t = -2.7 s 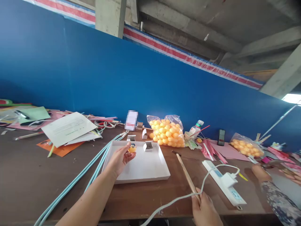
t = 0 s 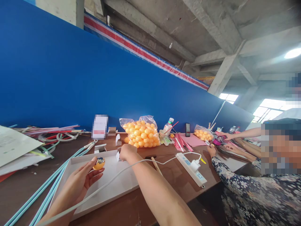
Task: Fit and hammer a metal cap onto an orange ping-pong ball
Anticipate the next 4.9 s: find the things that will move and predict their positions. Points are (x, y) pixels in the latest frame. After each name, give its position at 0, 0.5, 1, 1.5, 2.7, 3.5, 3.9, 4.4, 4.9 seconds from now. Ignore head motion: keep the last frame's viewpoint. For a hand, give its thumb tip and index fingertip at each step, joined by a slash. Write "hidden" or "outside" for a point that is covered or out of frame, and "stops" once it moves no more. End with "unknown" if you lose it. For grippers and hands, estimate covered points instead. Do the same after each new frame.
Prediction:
left hand: (98, 160)/(100, 160) (100, 158)/(101, 161) (94, 156)/(99, 159) (93, 156)/(98, 160) (98, 158)/(103, 154) (99, 159)/(102, 160) stops
right hand: (119, 154)/(123, 153) (123, 151)/(123, 153) (114, 150)/(115, 152) (134, 142)/(134, 142) (110, 159)/(110, 158) (108, 160)/(109, 159) stops

